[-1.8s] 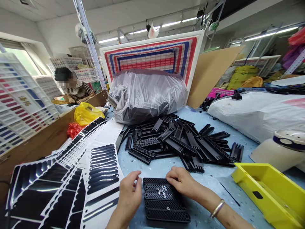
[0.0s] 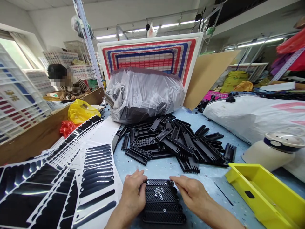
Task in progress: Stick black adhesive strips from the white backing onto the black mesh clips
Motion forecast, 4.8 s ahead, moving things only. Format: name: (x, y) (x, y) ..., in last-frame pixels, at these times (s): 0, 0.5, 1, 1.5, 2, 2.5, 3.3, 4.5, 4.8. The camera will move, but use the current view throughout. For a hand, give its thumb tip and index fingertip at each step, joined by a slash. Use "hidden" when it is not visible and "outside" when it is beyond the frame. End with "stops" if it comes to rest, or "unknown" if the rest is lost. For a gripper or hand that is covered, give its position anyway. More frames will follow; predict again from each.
left hand: (140, 184)/(149, 181) (139, 189)/(149, 183) (138, 190)/(148, 183) (138, 189)/(149, 183) (139, 189)/(150, 183) stops
right hand: (176, 183)/(166, 181) (183, 192)/(165, 183) (192, 194)/(170, 183) (185, 194)/(178, 196) (188, 196)/(170, 182) (189, 196)/(169, 183) (187, 200)/(168, 183) (170, 184)/(171, 184) (172, 185)/(173, 182)

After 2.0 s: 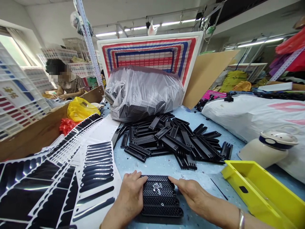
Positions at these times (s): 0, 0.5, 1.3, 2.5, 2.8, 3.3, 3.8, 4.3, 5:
left hand: (138, 185)/(148, 179) (138, 185)/(148, 179) (139, 184)/(148, 178) (139, 184)/(149, 178) (139, 183)/(149, 179) (139, 183)/(149, 179) (139, 183)/(149, 179) (139, 184)/(148, 178) (130, 188)/(144, 178)
right hand: (185, 191)/(169, 179) (187, 191)/(167, 179) (185, 195)/(167, 179) (168, 180)/(169, 180) (170, 181)/(172, 178) (167, 176)/(169, 179) stops

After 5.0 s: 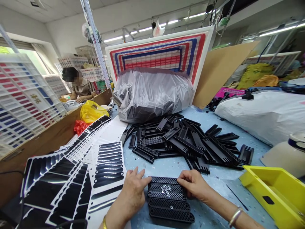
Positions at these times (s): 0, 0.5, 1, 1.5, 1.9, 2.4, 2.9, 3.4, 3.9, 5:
left hand: (139, 189)/(152, 180) (139, 191)/(152, 181) (139, 189)/(153, 184) (139, 190)/(152, 184) (141, 185)/(152, 186) (140, 186)/(151, 184) (138, 189)/(151, 180) (138, 189)/(149, 181) (139, 187)/(151, 181) (144, 173)/(146, 180)

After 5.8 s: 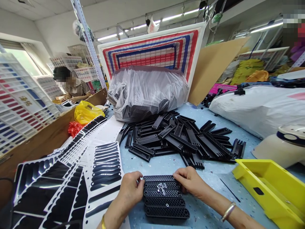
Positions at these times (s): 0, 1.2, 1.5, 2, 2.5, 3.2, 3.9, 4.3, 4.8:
thin black pick tool: (230, 190) (190, 181) (194, 182) (168, 168) (143, 172) (144, 173) (144, 173) (170, 172) (217, 190)
left hand: (141, 179)/(145, 180) (141, 181)/(147, 178) (141, 181)/(147, 177) (146, 177)/(147, 174) (143, 175)/(145, 175) (144, 181)/(149, 177) (144, 179)/(148, 180) (146, 179)/(152, 181) (143, 180)/(151, 181)
right hand: (170, 174)/(176, 184) (192, 168)/(187, 167) (195, 181)/(193, 185) (171, 168)/(166, 172) (154, 172)/(153, 181) (156, 174)/(156, 184) (154, 175)/(153, 183) (177, 174)/(177, 182) (220, 192)/(217, 195)

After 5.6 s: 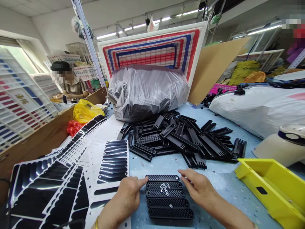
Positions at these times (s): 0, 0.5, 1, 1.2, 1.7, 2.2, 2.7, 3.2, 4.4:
left hand: (135, 188)/(149, 179) (145, 199)/(157, 189) (149, 199)/(160, 192) (148, 200)/(159, 191) (147, 196)/(159, 189) (145, 197)/(159, 188) (144, 197)/(157, 188) (131, 194)/(149, 185) (141, 200)/(152, 194)
right hand: (183, 176)/(175, 174) (182, 187)/(171, 186) (189, 192)/(171, 187) (196, 192)/(177, 186) (197, 189)/(180, 181) (195, 194)/(177, 186) (194, 194)/(178, 186) (196, 195)/(177, 185) (189, 192)/(174, 186)

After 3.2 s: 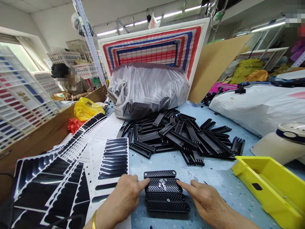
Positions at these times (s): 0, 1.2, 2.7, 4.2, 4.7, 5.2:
left hand: (130, 189)/(148, 181) (139, 194)/(151, 189) (143, 200)/(157, 190) (144, 199)/(157, 193) (147, 200)/(159, 194) (133, 205)/(149, 187)
right hand: (194, 190)/(175, 181) (187, 188)/(172, 181) (203, 206)/(178, 188) (193, 200)/(178, 189) (190, 199)/(176, 188) (192, 198)/(174, 187)

